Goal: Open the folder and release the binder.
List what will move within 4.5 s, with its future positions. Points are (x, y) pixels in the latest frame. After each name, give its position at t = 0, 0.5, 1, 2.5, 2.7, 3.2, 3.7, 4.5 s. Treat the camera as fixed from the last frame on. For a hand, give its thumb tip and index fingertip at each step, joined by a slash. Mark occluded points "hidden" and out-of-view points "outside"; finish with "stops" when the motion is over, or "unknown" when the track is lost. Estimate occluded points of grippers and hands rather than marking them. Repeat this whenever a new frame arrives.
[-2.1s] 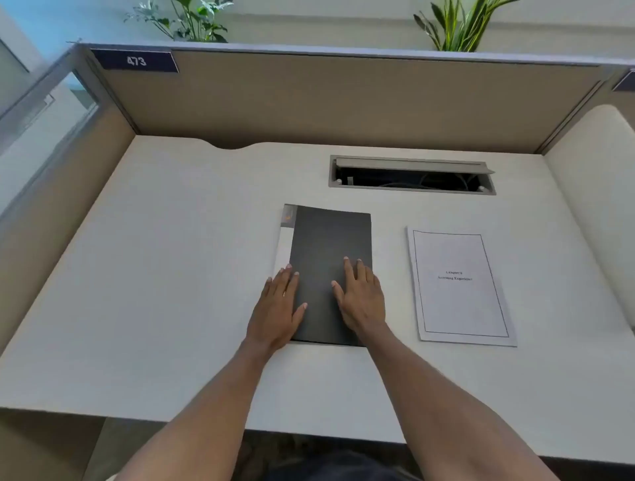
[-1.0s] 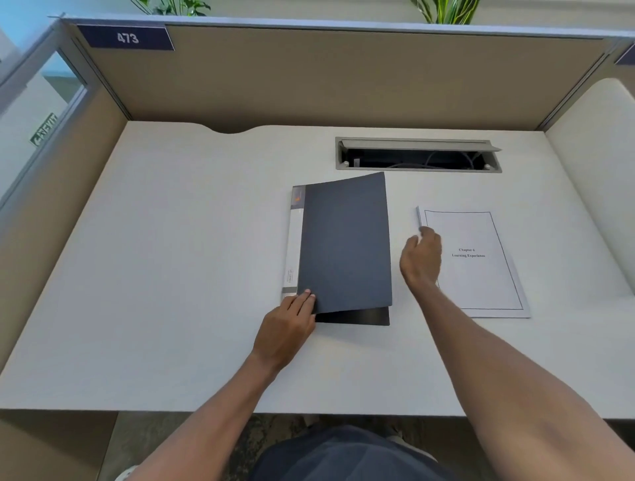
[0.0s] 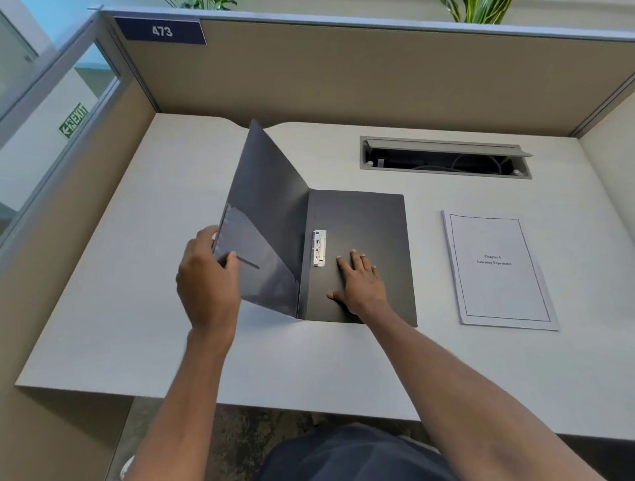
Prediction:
left hand: (233, 252)/(213, 226) (238, 272)/(202, 250) (258, 274)/(232, 255) (322, 269)/(301, 239) (322, 268)/(301, 239) (322, 267)/(300, 238) (326, 273)/(300, 238) (327, 276)/(300, 238)
right hand: (328, 291)/(342, 255) (328, 291)/(342, 254) (328, 290)/(342, 254) (311, 258)/(338, 241) (312, 257)/(338, 241) (313, 257)/(339, 239) (314, 256)/(338, 240) (323, 219)/(320, 222)

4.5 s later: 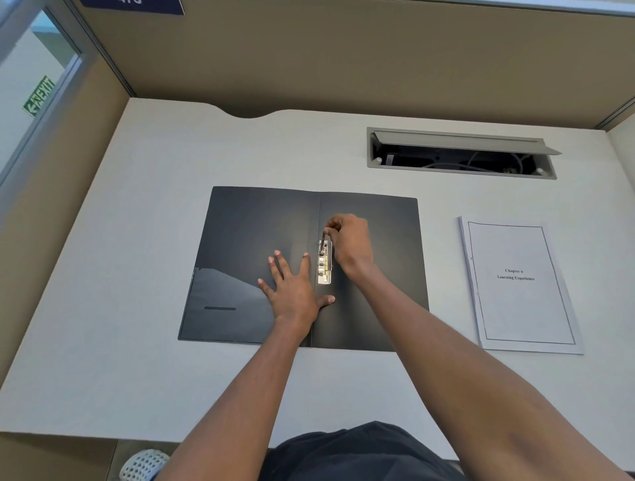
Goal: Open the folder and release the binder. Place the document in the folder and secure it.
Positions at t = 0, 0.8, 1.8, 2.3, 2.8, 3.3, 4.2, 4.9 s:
white printed document: (519, 284) (519, 284) (519, 284) (515, 286) (514, 284) (514, 284) (499, 278) (428, 273)
left hand: (334, 296)/(303, 252) (334, 296)/(303, 251) (393, 278)/(368, 252) (486, 283)/(460, 263) (500, 286)/(483, 285) (497, 278)/(491, 283) (470, 277)/(466, 269) (391, 275)/(388, 266)
right hand: (330, 232)/(326, 236) (345, 233)/(335, 227) (451, 267)/(461, 241) (543, 275)/(556, 255) (557, 281)/(574, 278) (537, 291)/(565, 284) (558, 275)/(567, 270) (483, 279)/(476, 275)

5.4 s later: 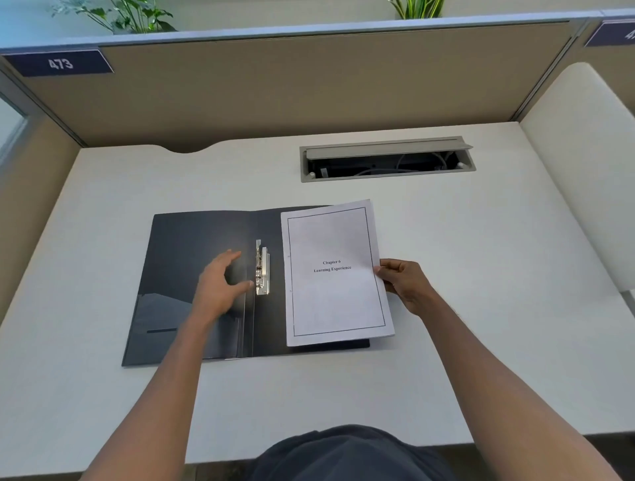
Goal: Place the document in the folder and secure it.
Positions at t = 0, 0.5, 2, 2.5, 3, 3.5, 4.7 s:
white printed document: (334, 273) (316, 272) (304, 275) stops
left hand: (251, 284)/(238, 254) (258, 308)/(244, 264) (253, 232)/(252, 224) (253, 228)/(251, 228) (271, 216)/(275, 210) (285, 219)/(292, 212) (257, 220)/(260, 227)
right hand: (374, 271)/(371, 268) (356, 270)/(353, 268) (345, 270)/(351, 271) (349, 277)/(351, 281) (330, 303)/(326, 301) (310, 338)/(304, 338) (349, 282)/(346, 275)

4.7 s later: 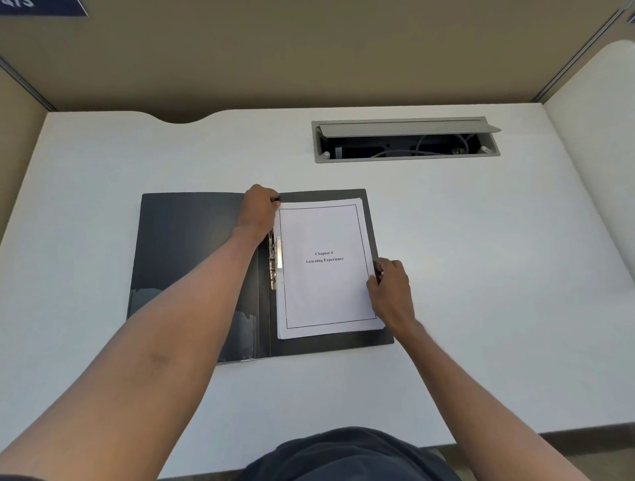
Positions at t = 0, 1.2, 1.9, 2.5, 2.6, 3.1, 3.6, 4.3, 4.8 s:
left hand: (270, 206)/(274, 214) (272, 210)/(274, 204) (266, 228)/(262, 230) (278, 240)/(271, 244) (276, 243)/(271, 247) (271, 275)/(268, 274) (276, 286)/(263, 289) stops

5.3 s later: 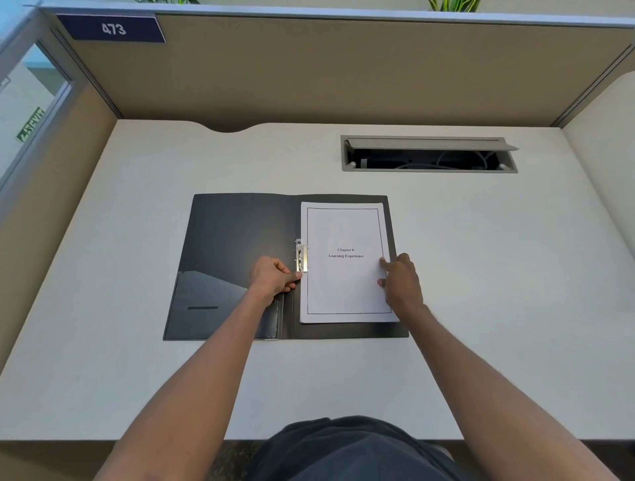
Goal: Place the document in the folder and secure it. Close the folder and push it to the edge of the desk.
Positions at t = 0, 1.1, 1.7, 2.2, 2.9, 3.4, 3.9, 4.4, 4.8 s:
dark gray folder: (289, 264) (291, 264) (288, 263) (308, 260) (351, 259) (357, 265) stops
left hand: (302, 275)/(291, 277) (204, 244)/(193, 234) (176, 220)/(179, 219) (245, 167)/(255, 187) (347, 262)/(348, 220) (364, 286)/(360, 241) (362, 288)/(359, 247) (322, 270)/(302, 251) (314, 262)/(302, 255)
right hand: (385, 276)/(383, 264) (313, 298)/(316, 272) (308, 310)/(316, 285) (265, 206)/(283, 187) (380, 229)/(382, 215) (393, 265)/(405, 247) (380, 285)/(393, 261) (376, 289)/(389, 261) (377, 290)/(389, 261)

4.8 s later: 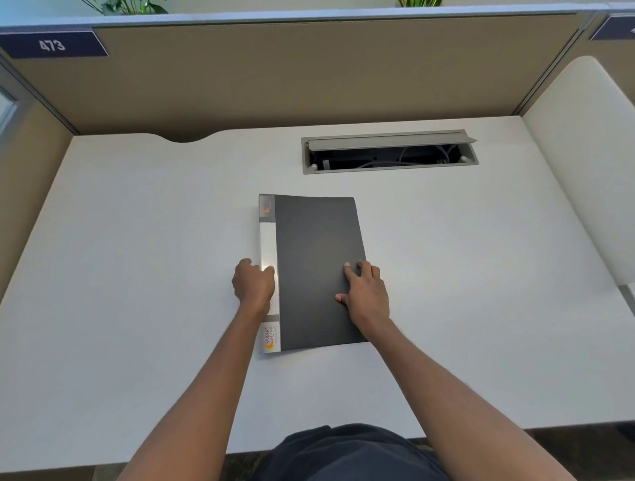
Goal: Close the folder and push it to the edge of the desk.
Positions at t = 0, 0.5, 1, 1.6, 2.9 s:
dark gray folder: (317, 271) (318, 272) (297, 274) (251, 228) (249, 183)
left hand: (272, 270)/(261, 263) (269, 276)/(264, 262) (247, 278)/(243, 267) (203, 229)/(200, 222) (205, 179)/(196, 176)
right hand: (338, 293)/(349, 263) (351, 281)/(365, 260) (337, 279)/(349, 258) (285, 231)/(299, 207) (277, 184)/(290, 170)

